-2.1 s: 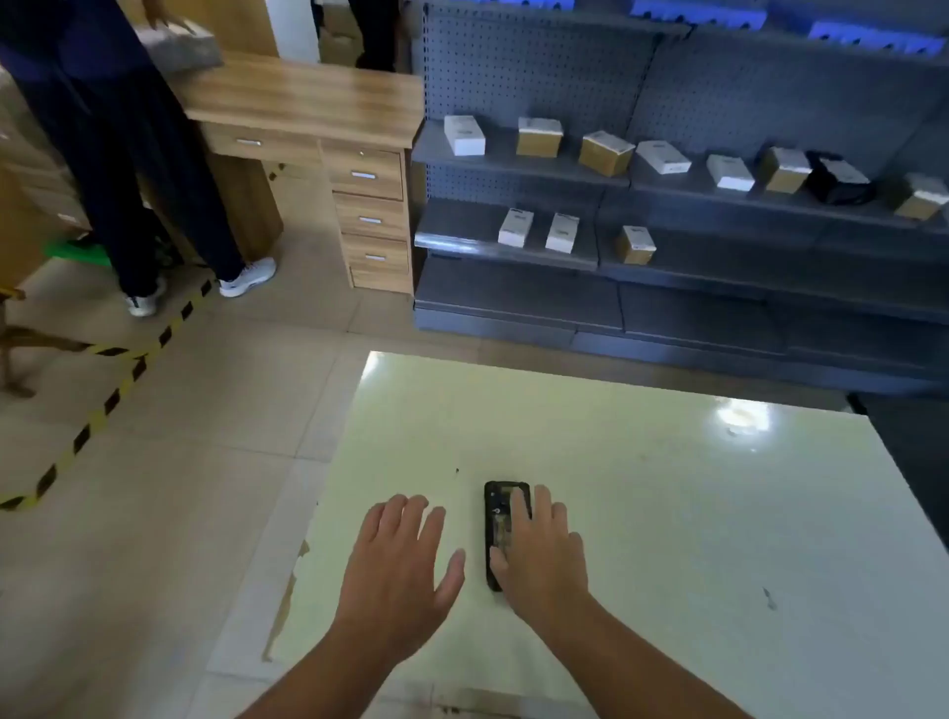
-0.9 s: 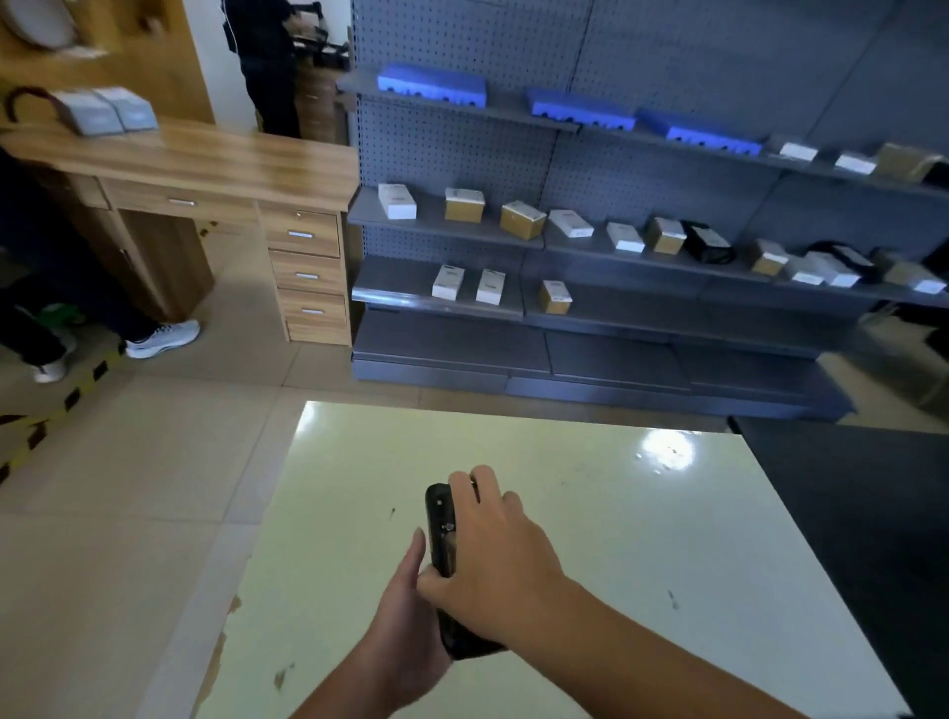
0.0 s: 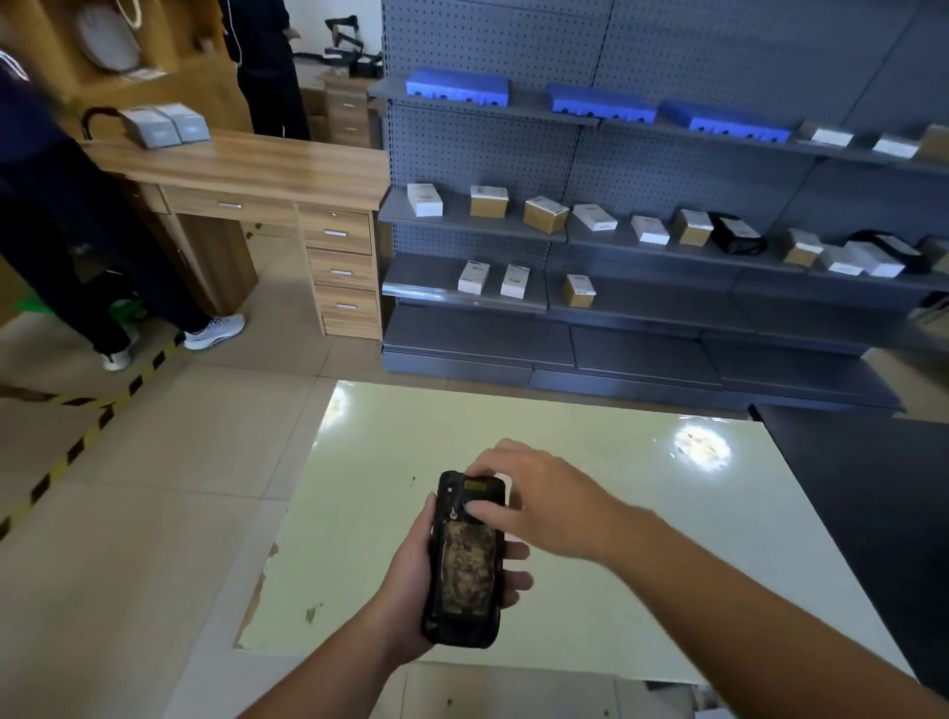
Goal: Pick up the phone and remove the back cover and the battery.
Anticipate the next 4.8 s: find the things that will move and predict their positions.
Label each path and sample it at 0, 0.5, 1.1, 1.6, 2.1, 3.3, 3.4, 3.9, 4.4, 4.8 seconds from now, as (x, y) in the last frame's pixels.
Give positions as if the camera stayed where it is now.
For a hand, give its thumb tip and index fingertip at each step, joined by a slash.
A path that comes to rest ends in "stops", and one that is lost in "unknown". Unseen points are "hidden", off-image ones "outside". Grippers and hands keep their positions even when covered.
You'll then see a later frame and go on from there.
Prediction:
black handheld phone: (466, 560) (460, 579) (451, 577) (444, 541) (437, 544) (442, 540) (443, 539) (434, 553) (440, 558) (446, 568)
worn brown back cover: (469, 571) (462, 588) (454, 587) (445, 554) (439, 553) (447, 554) (449, 554) (440, 567) (444, 572) (444, 576)
left hand: (443, 489)/(508, 516) (451, 502)/(519, 535) (438, 503)/(506, 537) (423, 482)/(487, 505) (416, 480)/(479, 499) (407, 481)/(469, 491) (410, 480)/(468, 486) (399, 491)/(457, 506) (411, 489)/(467, 500) (419, 495)/(444, 467)
right hand: (470, 502)/(469, 482) (486, 525)/(470, 493) (479, 510)/(460, 475) (477, 506)/(440, 490) (461, 492)/(445, 485) (454, 500)/(459, 488) (456, 500)/(446, 483) (446, 516)/(445, 496) (455, 512)/(456, 505) (460, 549)/(474, 499)

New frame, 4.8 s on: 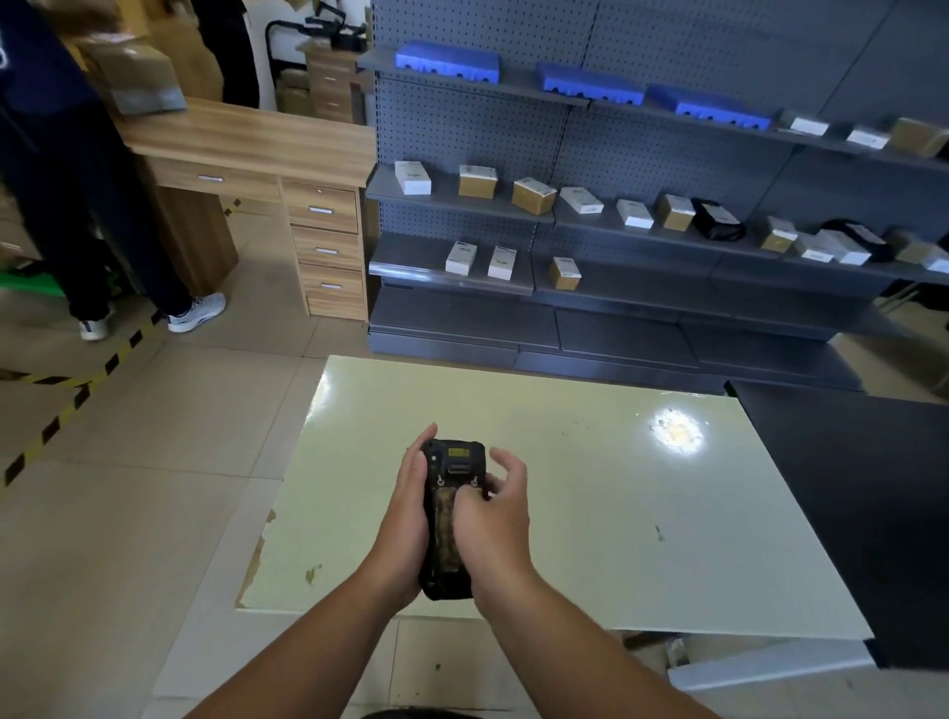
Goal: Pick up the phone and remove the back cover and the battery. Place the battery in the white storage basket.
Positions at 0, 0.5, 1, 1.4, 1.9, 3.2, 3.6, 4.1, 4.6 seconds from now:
black handheld phone: (449, 519) (437, 528) (436, 531) (412, 534) (417, 517) (448, 524) (457, 517) (455, 486) (450, 497)
worn brown back cover: (446, 528) (452, 519) (441, 538) (488, 518) (523, 503) (517, 497) stops
black battery: hidden hidden hidden (411, 534) (419, 524) (443, 530) (458, 503) (461, 499) (528, 523)
left hand: (422, 453)/(446, 427) (429, 469)/(455, 449) (410, 474)/(434, 453) (392, 478)/(415, 460) (399, 464)/(414, 450) (429, 458)/(455, 460) (430, 455)/(452, 450) (441, 442)/(451, 433) (467, 492)/(438, 457)
right hand: (463, 501)/(475, 456) (433, 509)/(451, 489) (444, 532)/(438, 492) (425, 536)/(401, 532) (528, 490)/(518, 479) (460, 540)/(455, 502) (458, 504)/(460, 508) (445, 529)/(462, 492) (511, 539)/(518, 502)

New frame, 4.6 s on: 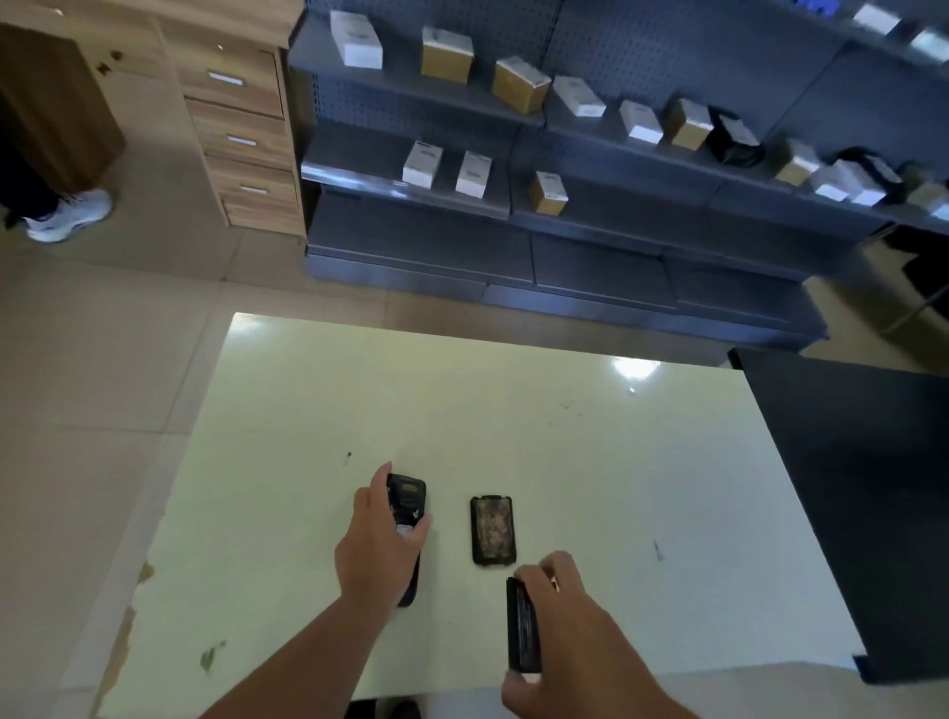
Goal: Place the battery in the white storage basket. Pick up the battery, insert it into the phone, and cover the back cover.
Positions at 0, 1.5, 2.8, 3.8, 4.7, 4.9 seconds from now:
black battery: (522, 626) outside outside outside outside outside
left hand: (430, 522)/(390, 472) outside outside outside outside outside
right hand: (499, 657)/(507, 583) outside outside outside outside outside

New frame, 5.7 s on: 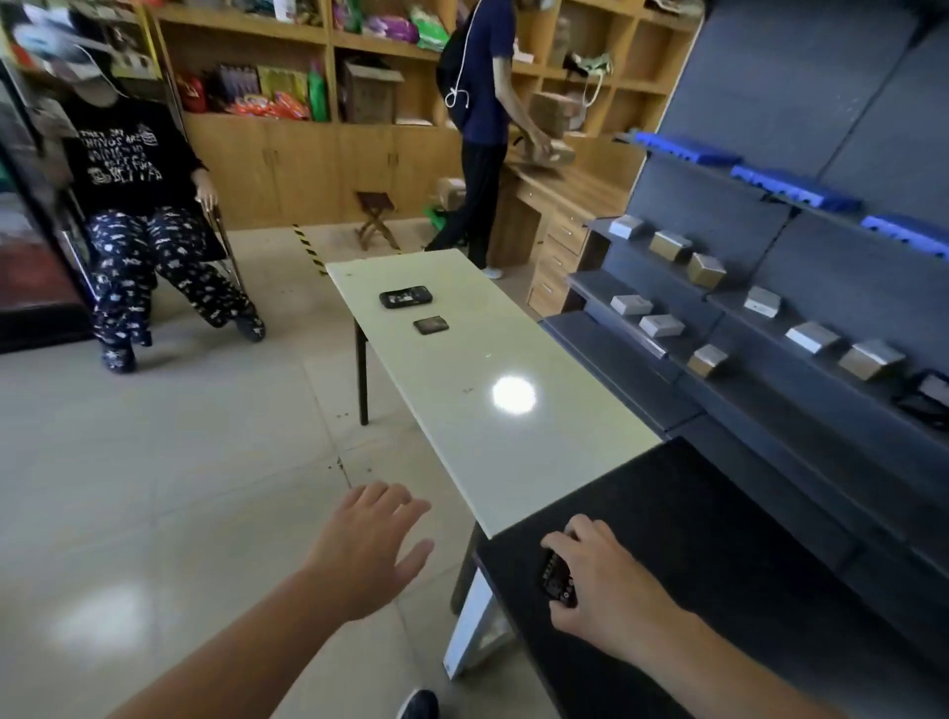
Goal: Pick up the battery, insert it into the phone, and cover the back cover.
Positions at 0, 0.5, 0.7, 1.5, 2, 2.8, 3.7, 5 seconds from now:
black handheld phone: (405, 297) (405, 297) (405, 297) (415, 298) (412, 304) (429, 258) (430, 253) (413, 255)
black battery: (558, 578) (418, 334) (404, 292) (422, 263) (425, 252) (413, 206) (419, 220) (411, 223)
left hand: (433, 537)/(429, 502) (343, 325)/(341, 327) (344, 287)/(346, 294) (415, 295)/(423, 280) (421, 292)/(429, 286) (436, 226)/(450, 238) (438, 222)/(451, 231) (423, 226)/(433, 243)
right hand: (545, 594)/(538, 540) (420, 359)/(421, 338) (408, 315)/(411, 300) (421, 283)/(429, 279) (422, 272)/(433, 268) (408, 228)/(421, 228) (421, 249)/(430, 233) (416, 322)/(441, 316)

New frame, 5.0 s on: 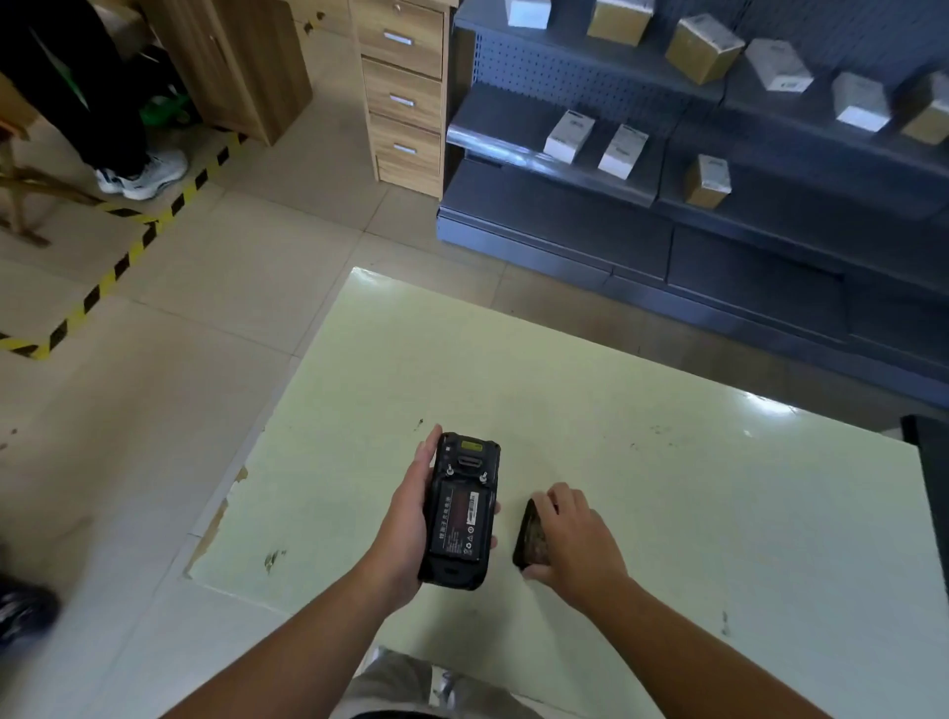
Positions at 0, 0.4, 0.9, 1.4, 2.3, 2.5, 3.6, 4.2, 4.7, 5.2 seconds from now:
black handheld phone: (460, 511) (452, 512) (493, 468) (510, 470) (513, 485) (511, 477) (520, 467) (537, 465) (554, 473) (553, 480)
worn brown back cover: (531, 537) (559, 476) (506, 510) (522, 509) (524, 514) (523, 503) (526, 496) (546, 494) (565, 503) (566, 507)
left hand: (435, 442)/(472, 443) (419, 438)/(451, 427) (449, 385)/(485, 364) (464, 381)/(508, 369) (501, 425)/(504, 386) (500, 424)/(497, 379) (500, 415)/(508, 363) (526, 409)/(520, 351) (538, 422)/(559, 365) (536, 429)/(560, 373)
right hand: (522, 568)/(532, 500) (560, 467)/(544, 441) (507, 468)/(482, 421) (511, 504)/(507, 435) (545, 467)/(575, 402) (544, 435)/(584, 387) (544, 429)/(524, 410) (572, 419)/(600, 358) (598, 429)/(616, 373) (605, 439)/(598, 384)

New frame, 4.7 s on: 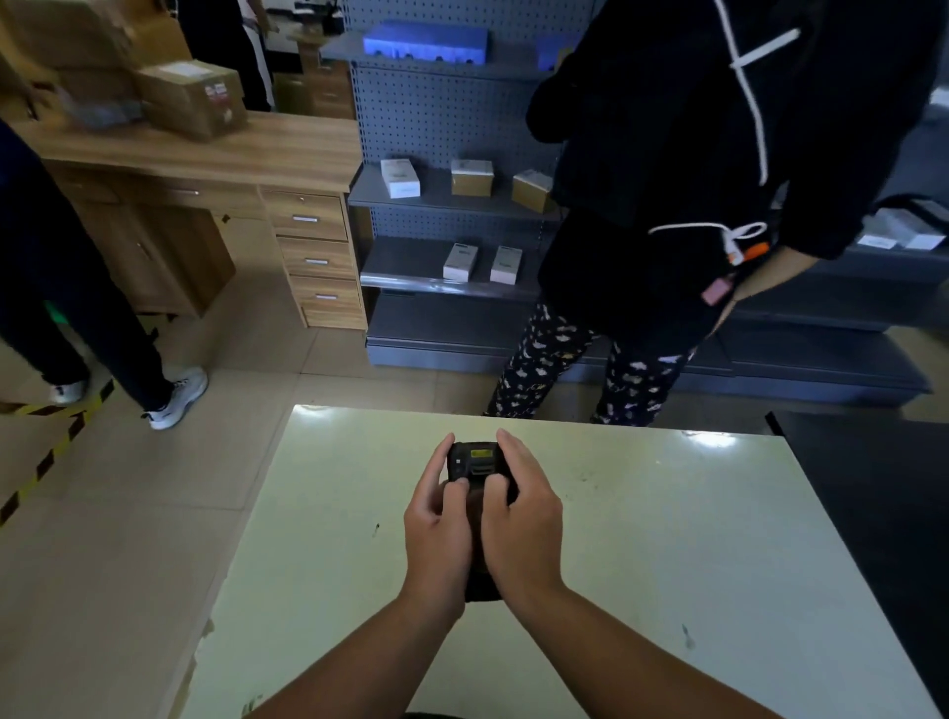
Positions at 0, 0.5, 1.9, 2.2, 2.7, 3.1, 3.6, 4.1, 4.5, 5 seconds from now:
black handheld phone: (477, 519) (479, 525) (476, 538) (473, 529) (471, 502) (474, 485) (479, 488) (482, 485) (480, 483) (472, 505)
worn brown back cover: (476, 528) (479, 533) (480, 549) (475, 540) (473, 515) (477, 502) (481, 503) (487, 501) (482, 497) (471, 520)
left hand: (457, 482)/(459, 434) (457, 488)/(462, 439) (453, 495)/(457, 446) (440, 489)/(452, 438) (430, 447)/(441, 410) (461, 447)/(458, 424) (467, 451)/(466, 420) (463, 438)/(468, 405) (450, 443)/(461, 414) (441, 462)/(449, 404)
right hand: (501, 474)/(504, 430) (509, 481)/(495, 442) (487, 484)/(499, 456) (514, 476)/(496, 451) (484, 464)/(476, 455) (484, 444)/(465, 434) (488, 445)/(472, 438) (516, 453)/(488, 451) (502, 432)/(498, 400) (467, 460)/(491, 396)

